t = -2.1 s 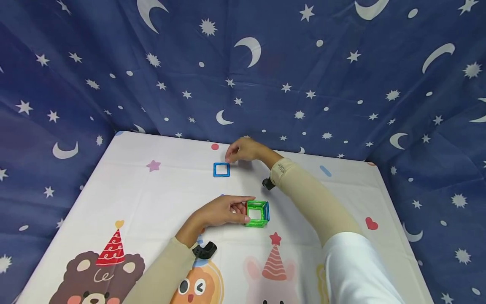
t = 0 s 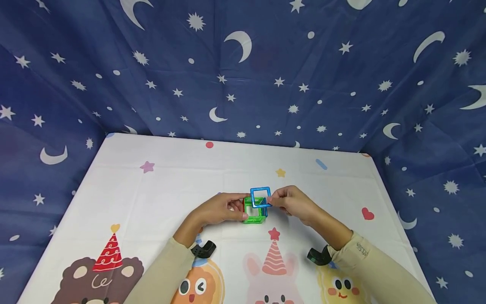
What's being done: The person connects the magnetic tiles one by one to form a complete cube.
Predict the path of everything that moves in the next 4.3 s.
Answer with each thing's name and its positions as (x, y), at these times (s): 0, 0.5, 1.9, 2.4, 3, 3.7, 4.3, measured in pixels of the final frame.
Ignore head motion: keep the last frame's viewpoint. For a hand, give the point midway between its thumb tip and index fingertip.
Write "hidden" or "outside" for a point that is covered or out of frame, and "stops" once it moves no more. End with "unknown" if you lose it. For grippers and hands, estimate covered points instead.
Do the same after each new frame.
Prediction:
blue square magnetic tile: (261, 197) (256, 205) stops
right hand: (270, 204) (264, 211) (262, 214) (261, 213) (262, 214) (261, 213) (264, 218)

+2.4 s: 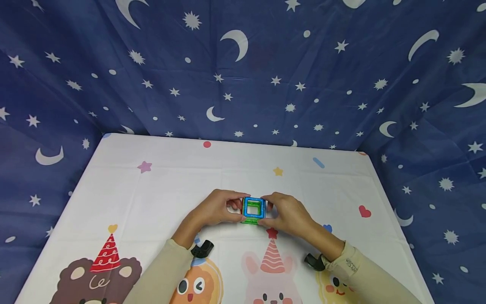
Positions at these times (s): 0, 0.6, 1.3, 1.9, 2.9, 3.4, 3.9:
right hand: (259, 212) (260, 213) (259, 211) (262, 217) (259, 221) (260, 222) (260, 211)

